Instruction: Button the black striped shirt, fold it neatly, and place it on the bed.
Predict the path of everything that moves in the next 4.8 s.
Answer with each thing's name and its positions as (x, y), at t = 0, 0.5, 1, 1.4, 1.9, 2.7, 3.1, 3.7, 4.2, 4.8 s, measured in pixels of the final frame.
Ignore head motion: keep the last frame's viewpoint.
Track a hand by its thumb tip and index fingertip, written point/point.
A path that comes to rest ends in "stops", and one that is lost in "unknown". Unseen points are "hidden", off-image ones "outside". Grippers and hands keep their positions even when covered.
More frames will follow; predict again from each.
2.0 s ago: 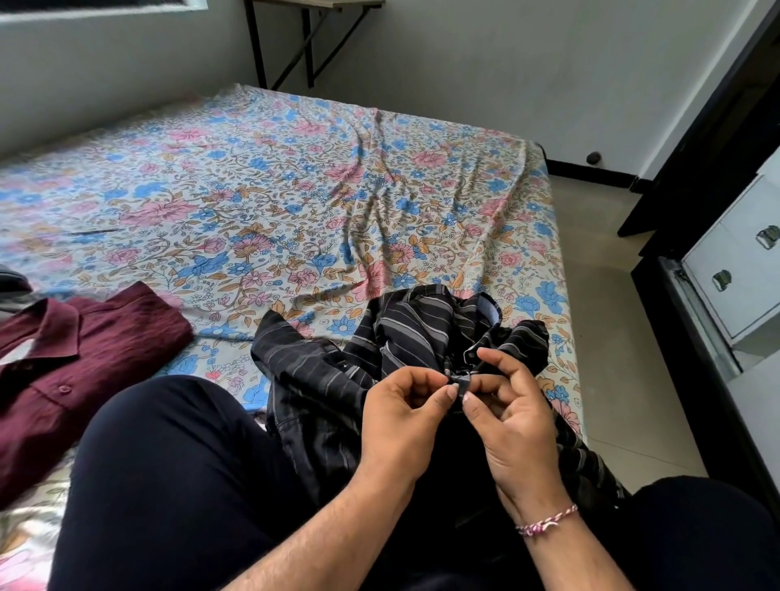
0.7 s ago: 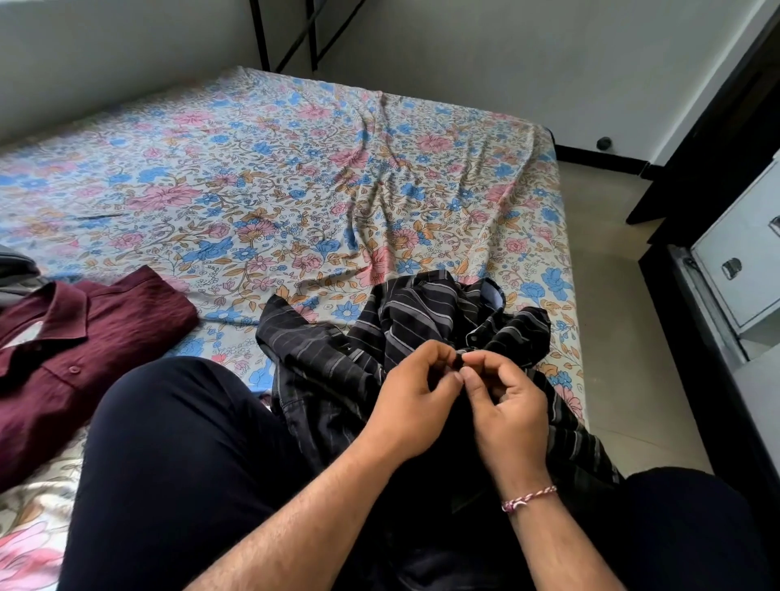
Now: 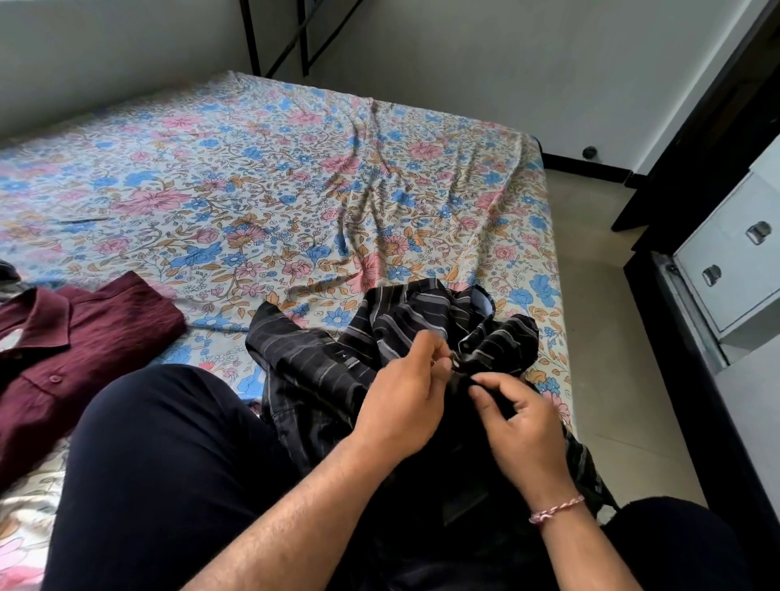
black striped shirt: (427, 378) (431, 403) (443, 344) (434, 387) (426, 391) (422, 396) (424, 401) (413, 409) (416, 418) (416, 418)
left hand: (450, 358)/(446, 359) (396, 267)/(398, 265) (411, 281)/(423, 269) (408, 371)/(414, 351) (434, 368)/(430, 353) (436, 372)/(438, 367) (435, 371)/(431, 358) (425, 373)/(418, 346) (424, 380)/(418, 356) (410, 377)/(415, 355)
right hand: (472, 390)/(469, 381) (516, 320)/(514, 321) (508, 286)/(514, 291) (485, 378)/(483, 391) (448, 382)/(457, 378) (446, 378)/(449, 372) (442, 380)/(440, 370) (441, 388)/(426, 367) (426, 396)/(426, 372) (421, 392)/(417, 372)

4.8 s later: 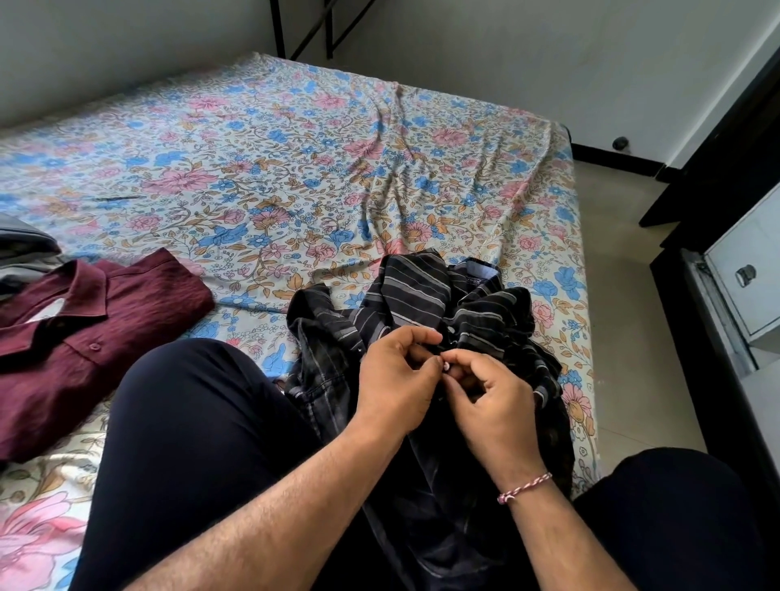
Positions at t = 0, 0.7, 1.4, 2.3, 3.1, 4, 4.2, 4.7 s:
black striped shirt: (439, 402) (444, 404) (440, 387) (493, 333) (464, 382) (456, 382) (457, 380) (462, 387)
left hand: (434, 362)/(440, 340) (446, 357)/(453, 338) (428, 318)/(438, 314) (429, 225)/(446, 216) (389, 368)/(381, 367) (409, 376)/(395, 381) (405, 381)/(398, 385) (422, 328)/(404, 357)
right hand: (444, 377)/(441, 357) (459, 372)/(456, 356) (465, 384)/(473, 365) (575, 263)/(570, 268) (514, 409)/(510, 401) (483, 424)/(493, 421) (498, 408)/(499, 413) (539, 396)/(527, 382)

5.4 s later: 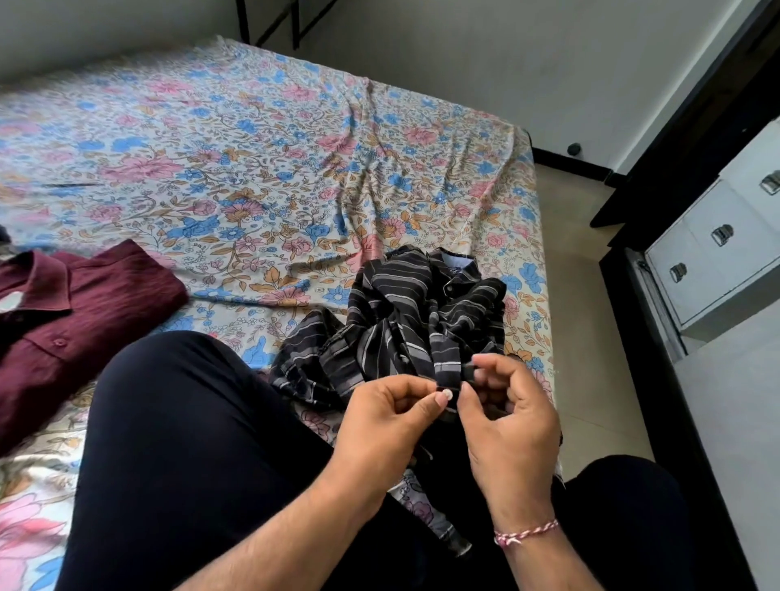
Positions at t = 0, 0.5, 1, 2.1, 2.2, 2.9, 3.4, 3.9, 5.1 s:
black striped shirt: (427, 359) (411, 355) (409, 351) (410, 351) (411, 352) (411, 352) (414, 353) (423, 358) (441, 368)
left hand: (448, 393)/(445, 400) (442, 383)/(437, 394) (435, 381)/(428, 395) (429, 388)/(436, 401) (430, 387)/(436, 400) (425, 381)/(430, 403) (432, 382)/(436, 397) (449, 391)/(446, 411) (436, 407)/(427, 393)
right hand: (461, 386)/(474, 364) (448, 392)/(485, 356) (450, 392)/(491, 359) (440, 402)/(479, 333) (439, 403)/(477, 333) (433, 404)/(458, 355) (441, 402)/(447, 388) (454, 400)/(454, 391) (478, 416)/(490, 377)

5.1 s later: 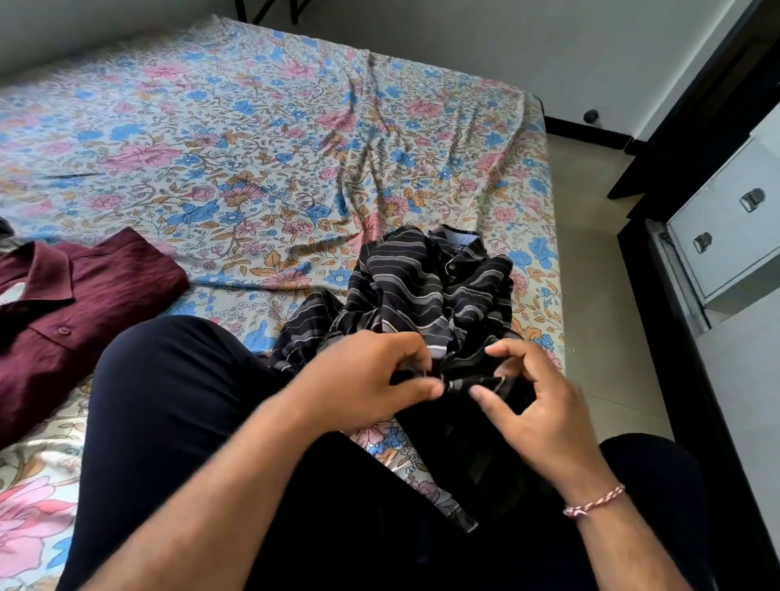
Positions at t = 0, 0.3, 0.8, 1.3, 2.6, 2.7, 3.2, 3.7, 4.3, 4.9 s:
black striped shirt: (441, 347) (445, 353) (460, 259) (479, 218) (451, 268) (450, 269) (450, 272) (444, 271) (424, 222) (453, 223)
left hand: (436, 386)/(427, 373) (378, 306)/(384, 299) (398, 70)/(415, 56) (489, 44)/(492, 56) (502, 151)/(499, 135) (499, 142)/(498, 132) (481, 115)/(485, 122) (381, 132)/(393, 133) outside (497, 29)/(480, 52)
right hand: (481, 395)/(493, 355) (520, 362)/(527, 344) (559, 159)/(550, 178) (606, 72)/(570, 75) (519, 146)/(519, 130) (517, 146)/(520, 131) (510, 151)/(511, 135) (538, 185)/(533, 179) (601, 65)/(575, 73) (575, 19)/(534, 38)

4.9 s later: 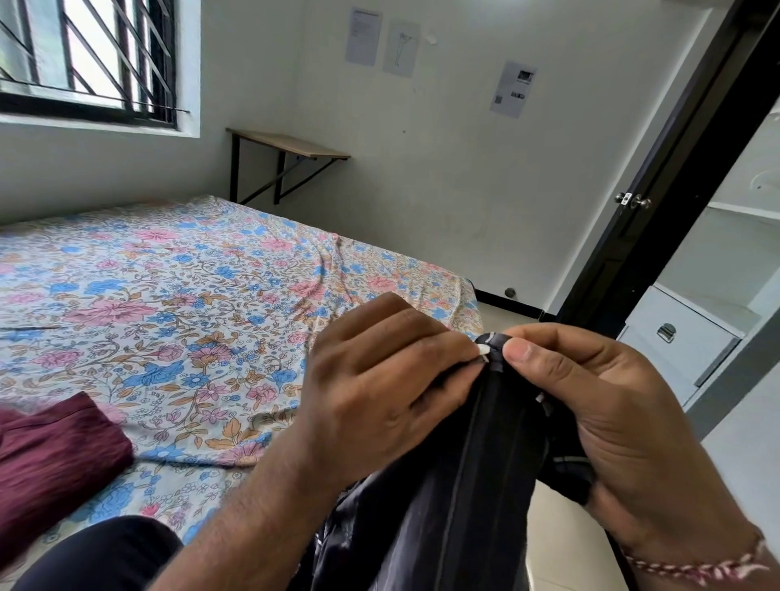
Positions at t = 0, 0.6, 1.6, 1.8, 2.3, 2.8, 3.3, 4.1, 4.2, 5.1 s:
black striped shirt: (451, 481) (434, 497) (424, 505) (414, 506) (382, 539) (378, 531) (372, 535) (345, 476) (342, 488) (365, 519)
left hand: (466, 341)/(455, 346) (477, 375)/(467, 370) (459, 371)/(451, 370) (447, 363)/(435, 361) (289, 472)/(294, 447) (386, 403)/(384, 401) (393, 423)/(390, 430) (318, 347)/(290, 304) (295, 342)/(285, 326) (297, 404)/(313, 400)
right hand: (515, 369)/(490, 357) (488, 381)/(483, 368) (476, 392)/(479, 392) (480, 402)/(475, 394) (458, 468)/(454, 458) (401, 444)/(391, 426) (401, 478)/(401, 432) (371, 303)/(365, 282) (320, 322)/(316, 284) (465, 502)/(459, 501)

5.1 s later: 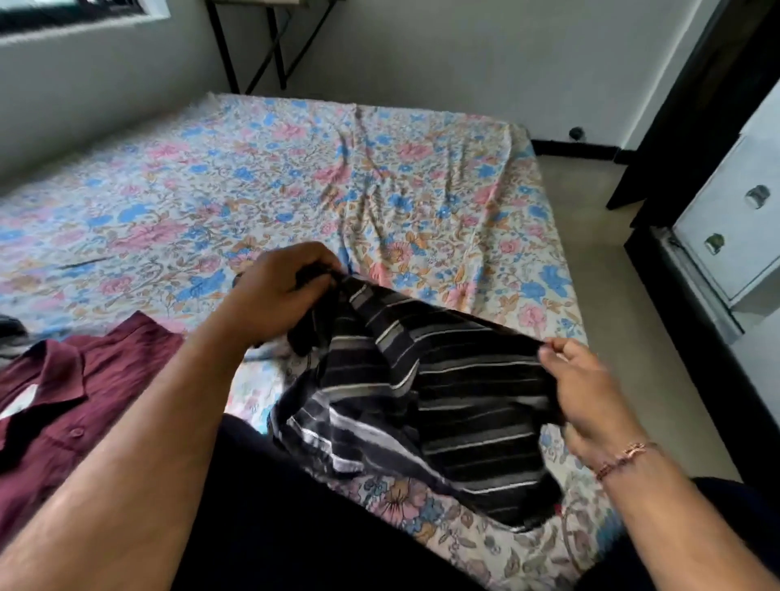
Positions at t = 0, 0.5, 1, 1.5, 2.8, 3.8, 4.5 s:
black striped shirt: (420, 384) (395, 346) (399, 355) (438, 282) outside (405, 274) (393, 260)
left hand: (326, 284)/(341, 278) (333, 291)/(326, 290) (321, 286)/(318, 280) (244, 133)/(238, 114) outside (267, 381)/(262, 331) (268, 316)/(277, 314)
right hand: (528, 358)/(521, 358) (513, 297)/(535, 271) (498, 393)/(508, 370) (589, 191)/(605, 187) outside (578, 366)/(568, 358) (563, 346)/(517, 322)

